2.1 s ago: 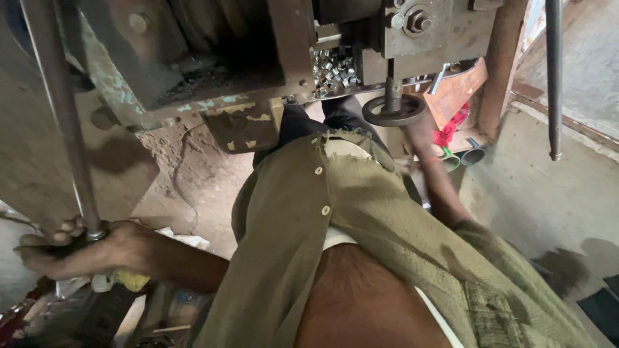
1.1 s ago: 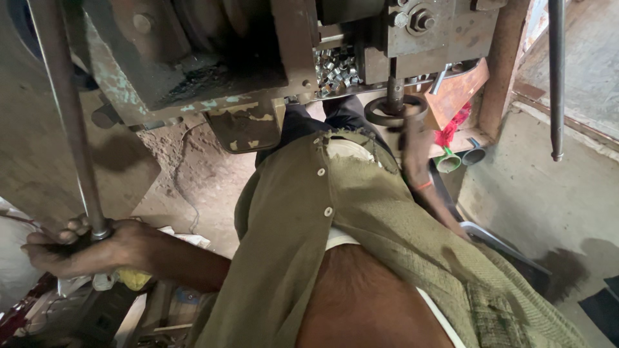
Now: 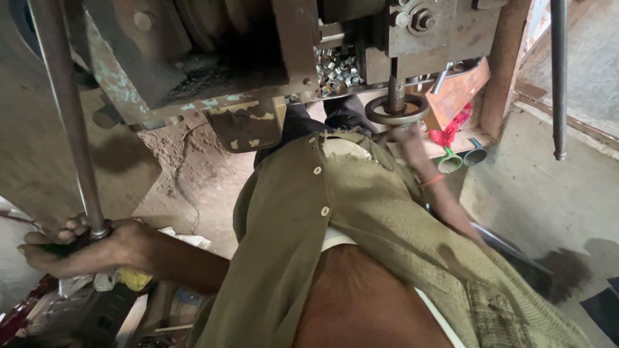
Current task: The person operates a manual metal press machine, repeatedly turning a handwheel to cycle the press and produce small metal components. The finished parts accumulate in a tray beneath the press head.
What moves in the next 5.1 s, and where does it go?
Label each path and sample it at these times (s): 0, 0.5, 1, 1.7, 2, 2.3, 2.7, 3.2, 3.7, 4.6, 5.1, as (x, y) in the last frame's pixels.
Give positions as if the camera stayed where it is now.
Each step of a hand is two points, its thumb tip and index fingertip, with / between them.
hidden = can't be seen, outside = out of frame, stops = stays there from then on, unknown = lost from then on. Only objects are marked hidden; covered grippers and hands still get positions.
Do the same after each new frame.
left hand: (27, 254)/(26, 231) (26, 254)/(31, 234) (32, 254)/(29, 232) (29, 254)/(30, 234) (46, 259)/(39, 234) (28, 251)/(28, 227) (30, 254)/(27, 231) (28, 252)/(29, 228) (31, 254)/(30, 230) (23, 252)/(33, 232) (28, 255)/(28, 232)
right hand: (388, 126)/(385, 116) (426, 110)/(404, 110) (449, 98)/(414, 102) (386, 139)/(379, 136) (387, 111)/(392, 100) (400, 118)/(396, 110) (409, 114)/(396, 113) (446, 99)/(417, 101) (376, 117)/(378, 112) (377, 123)/(377, 108) (418, 112)/(401, 112)

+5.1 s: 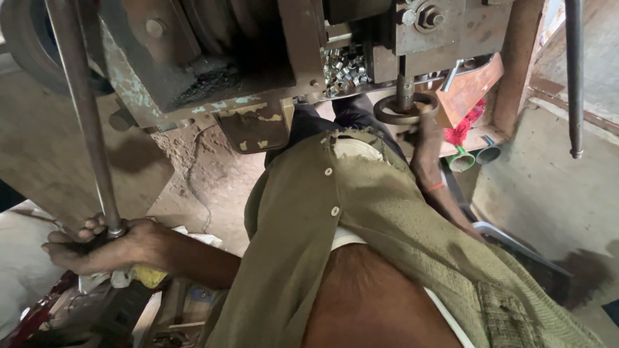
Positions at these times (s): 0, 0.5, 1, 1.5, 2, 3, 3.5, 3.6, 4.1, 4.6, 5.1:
left hand: (48, 252)/(48, 231) (49, 250)/(54, 229) (54, 249)/(54, 228) (72, 256)/(67, 236) (51, 249)/(53, 230) (54, 249)/(55, 231) (52, 247)/(55, 228) (53, 248)/(52, 226) (50, 250)/(49, 227) (44, 249)/(57, 232) (49, 247)/(51, 225)
right hand: (426, 111)/(409, 111) (457, 94)/(424, 95) (385, 114)/(382, 110) (397, 113)/(387, 110) (406, 113)/(406, 106) (458, 96)/(425, 99) (426, 117)/(417, 108) (411, 130)/(405, 132) (385, 127)/(385, 110) (396, 116)/(390, 123) (457, 97)/(421, 97)

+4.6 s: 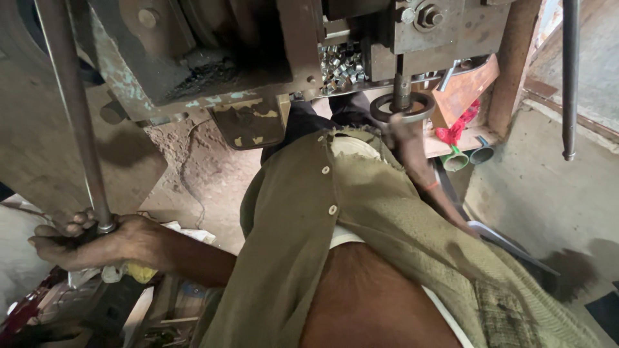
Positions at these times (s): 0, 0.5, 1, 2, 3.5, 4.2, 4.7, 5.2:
left hand: (31, 247)/(45, 230) (37, 245)/(39, 222) (40, 248)/(37, 225) (38, 246)/(30, 225) (40, 245)/(35, 222) (34, 243)/(38, 223) (36, 255)/(31, 231) (40, 252)/(31, 229)
right hand: (392, 114)/(386, 122) (453, 96)/(417, 95) (373, 113)/(373, 101) (407, 112)/(406, 103) (420, 118)/(415, 108) (396, 123)/(394, 110) (425, 109)/(403, 113) (454, 95)/(418, 97)

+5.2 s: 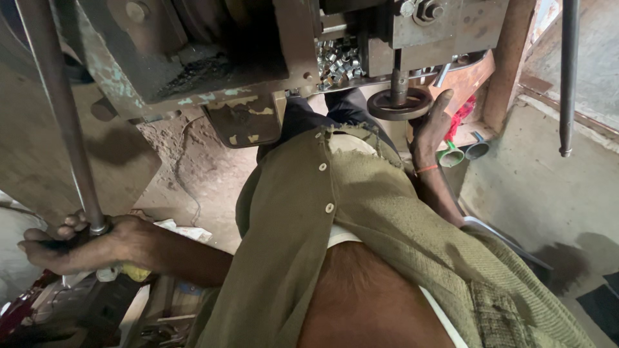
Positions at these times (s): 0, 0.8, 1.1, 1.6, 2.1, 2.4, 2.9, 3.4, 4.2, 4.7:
left hand: (31, 252)/(21, 229) (36, 252)/(29, 229) (45, 255)/(40, 234) (26, 252)/(23, 229) (28, 249)/(23, 225) (31, 250)/(23, 228) (26, 245)/(25, 222) (42, 251)/(38, 228) (24, 246)/(29, 221) (27, 246)/(25, 218)
right hand: (452, 92)/(416, 93) (392, 129)/(387, 124) (391, 103)/(388, 99) (381, 110)/(386, 100) (445, 92)/(412, 91) (448, 94)/(418, 95) (415, 113)/(411, 102) (389, 107)/(383, 100) (443, 102)/(414, 98) (428, 100)/(405, 112)

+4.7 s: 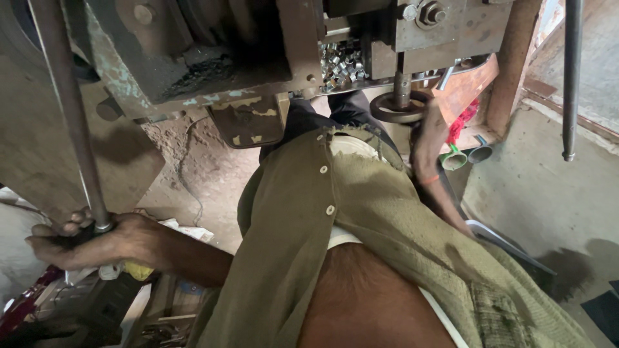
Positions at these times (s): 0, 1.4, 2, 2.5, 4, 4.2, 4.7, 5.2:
left hand: (32, 246)/(30, 220) (30, 247)/(37, 226) (38, 253)/(24, 236) (42, 252)/(32, 229) (38, 250)/(29, 229) (38, 251)/(29, 229) (37, 247)/(36, 221) (36, 250)/(26, 231)
right hand: (429, 103)/(406, 115) (382, 115)/(389, 100) (451, 92)/(416, 93) (375, 106)/(377, 95) (448, 98)/(417, 95) (451, 95)/(418, 94) (390, 113)/(386, 112) (391, 126)/(391, 117)

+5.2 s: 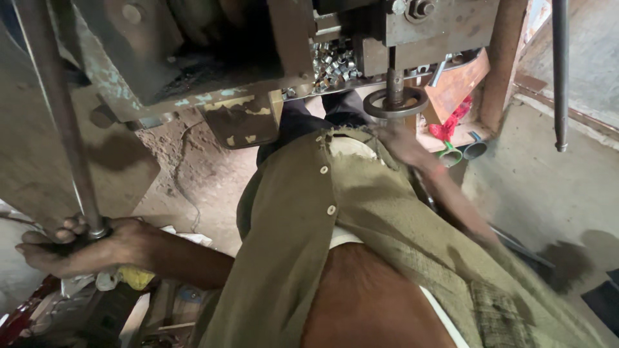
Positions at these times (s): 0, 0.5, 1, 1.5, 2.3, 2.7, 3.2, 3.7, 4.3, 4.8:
left hand: (28, 255)/(18, 235) (29, 258)/(18, 241) (28, 256)/(20, 237) (28, 255)/(27, 228) (30, 254)/(26, 231) (50, 263)/(40, 241) (24, 253)/(35, 236) (26, 252)/(34, 234) (29, 251)/(43, 241) (34, 254)/(26, 232)
right hand: (387, 125)/(387, 115) (375, 121)/(377, 112) (406, 110)/(393, 113) (449, 93)/(415, 94) (397, 106)/(392, 97) (387, 111)/(379, 105) (403, 107)/(404, 99) (447, 97)/(415, 95) (384, 114)/(383, 113) (377, 131)/(379, 127)

